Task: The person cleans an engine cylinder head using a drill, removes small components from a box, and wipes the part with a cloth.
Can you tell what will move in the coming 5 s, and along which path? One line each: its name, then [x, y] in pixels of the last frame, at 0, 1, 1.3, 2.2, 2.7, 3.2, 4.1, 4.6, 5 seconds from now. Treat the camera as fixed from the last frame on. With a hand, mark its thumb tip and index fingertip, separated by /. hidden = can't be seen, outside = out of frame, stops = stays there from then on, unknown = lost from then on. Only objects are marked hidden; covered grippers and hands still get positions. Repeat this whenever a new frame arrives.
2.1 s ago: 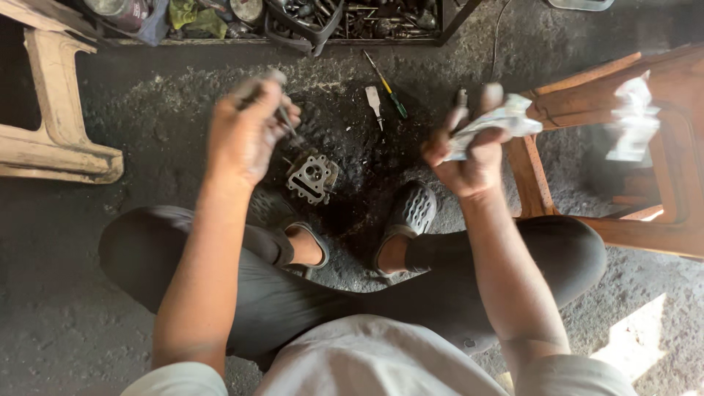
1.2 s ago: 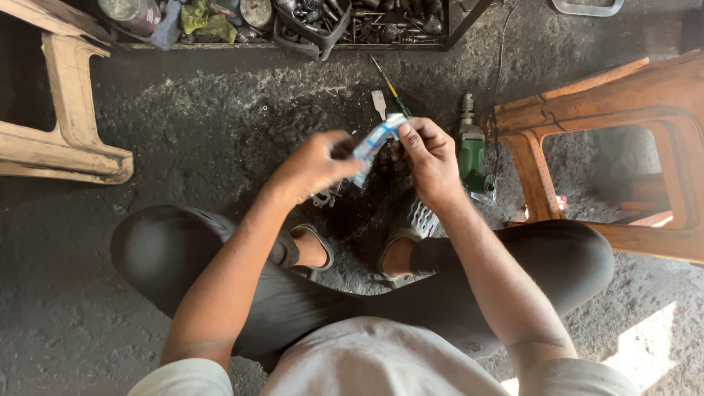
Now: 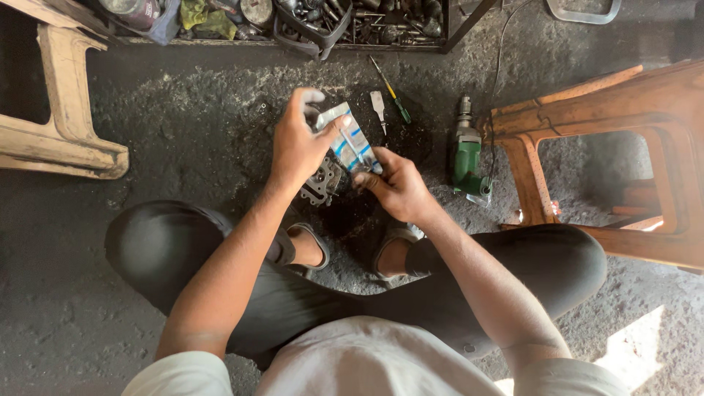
metal engine cylinder head: [320, 183] [320, 183] [320, 183] [323, 173] [342, 172] stops
blue-striped plastic packet: [349, 140] [569, 133] [582, 193] stops
steel engine valve: hidden [262, 131] [303, 154] hidden hidden hidden [344, 205] stops
steel engine valve: hidden [278, 83] hidden hidden hidden [351, 162] stops
left hand: [348, 118]/[332, 108] [249, 60]/[251, 68] [317, 99]/[319, 98] [303, 149]/[299, 156] [318, 172]/[322, 187] [316, 170]/[332, 178] [322, 174]/[338, 180] stops
right hand: [357, 178]/[356, 165] [546, 119]/[539, 117] [425, 124]/[420, 113] [345, 178]/[347, 176] [373, 135]/[371, 134] [353, 149]/[352, 155] [340, 164]/[344, 158] stops

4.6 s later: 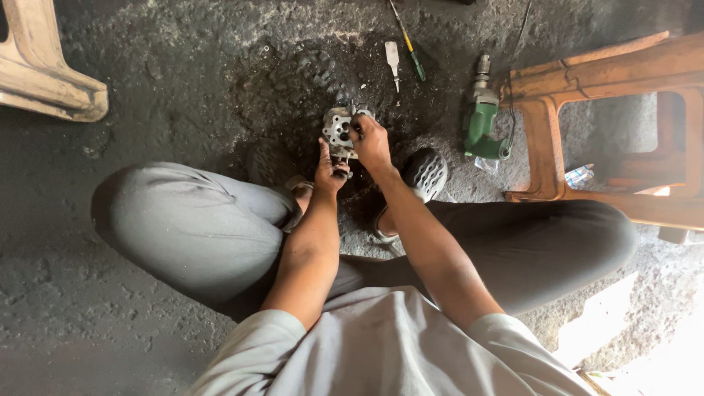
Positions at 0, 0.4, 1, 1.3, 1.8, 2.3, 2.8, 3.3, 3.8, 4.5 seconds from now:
right hand: [350, 128]/[354, 122] [352, 131]/[355, 124] [353, 129]/[355, 125] [353, 135]/[354, 129] [353, 132]/[352, 126] [354, 145]/[346, 128] [348, 165]/[346, 137] [353, 159]/[350, 127] [357, 157]/[351, 126] [350, 140]/[346, 131]

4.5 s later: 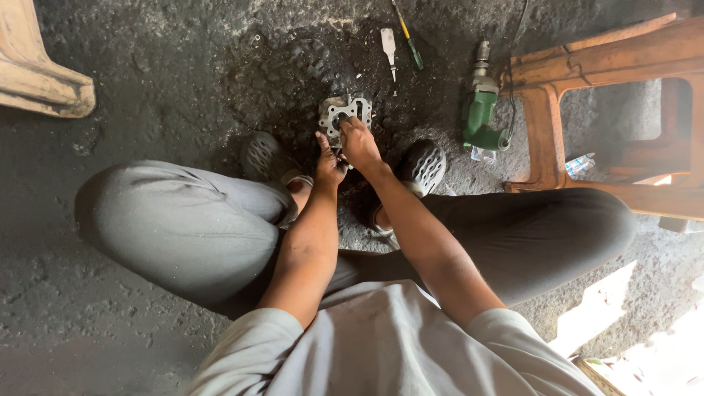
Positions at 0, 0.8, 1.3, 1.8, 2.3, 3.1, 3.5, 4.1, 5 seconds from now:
metal engine cylinder head: [344, 120] [344, 119] [343, 117] [342, 117] [342, 114] [339, 117] [350, 96] [370, 125] [362, 122]
left hand: [317, 133]/[339, 138] [315, 136]/[340, 139] [314, 135]/[339, 137] [314, 134]/[339, 135] [319, 130]/[340, 132] [316, 133]/[338, 137] [347, 103]/[334, 91] [351, 150]/[353, 147] [341, 101]/[333, 106]
right hand: [346, 133]/[341, 124] [342, 130]/[342, 125] [342, 129]/[342, 121] [340, 129]/[342, 123] [344, 62]/[353, 51] [340, 120]/[343, 109] [391, 89]/[392, 93] [401, 104]/[401, 106] [384, 122]/[377, 128]

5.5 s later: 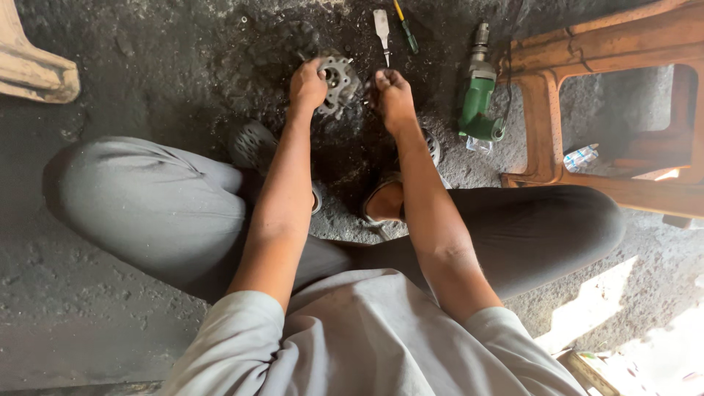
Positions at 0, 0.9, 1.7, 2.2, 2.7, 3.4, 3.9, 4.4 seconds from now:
metal engine cylinder head: [336, 85] [334, 84] [330, 85] [331, 86] [320, 102] stops
left hand: [319, 70]/[320, 61] [279, 79]/[278, 73] [306, 69]/[299, 85] [325, 95]/[334, 102] [307, 105]/[311, 105] stops
right hand: [378, 75]/[375, 78] [349, 64]/[345, 67] [344, 67]/[342, 62] [358, 73]/[366, 63] [339, 83]/[348, 79] [328, 99]/[333, 97] [345, 88]/[352, 90] [336, 96]/[342, 97]

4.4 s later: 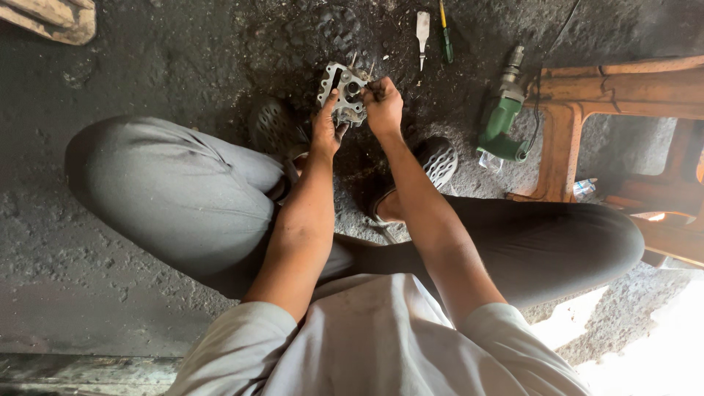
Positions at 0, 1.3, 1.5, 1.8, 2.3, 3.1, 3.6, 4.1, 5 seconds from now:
right hand: [364, 90]/[370, 92] [358, 125]/[358, 90] [358, 123]/[359, 90] [360, 123]/[359, 88] [354, 105]/[355, 92] [354, 101]/[354, 95] [352, 103]/[354, 95] [351, 103]/[354, 96] outside

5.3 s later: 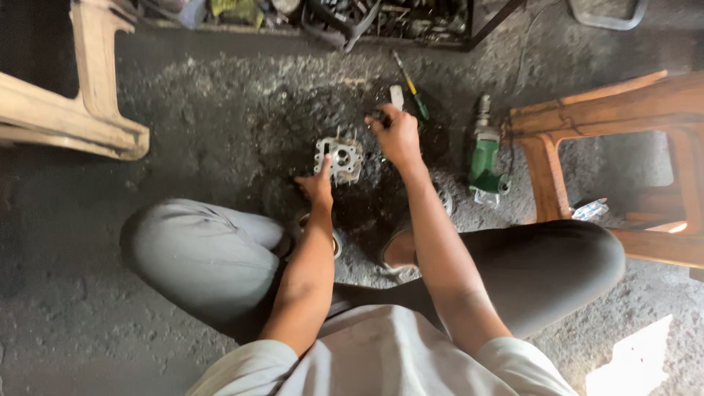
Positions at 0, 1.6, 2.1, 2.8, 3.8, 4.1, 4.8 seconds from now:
metal engine cylinder head: [339, 158] [346, 171] stops
dark cloth rag: hidden hidden hidden hidden hidden [485, 127] [439, 132]
left hand: [326, 157]/[298, 173] [236, 13]/outside [309, 3]/outside [325, 116]/[310, 99] [499, 72]/[498, 16] unknown
right hand: [367, 121]/[378, 112] [359, 162]/[361, 159] [365, 170]/[369, 150] outside [640, 53]/[644, 46] [544, 107]/[547, 104] [422, 135]/[421, 131]

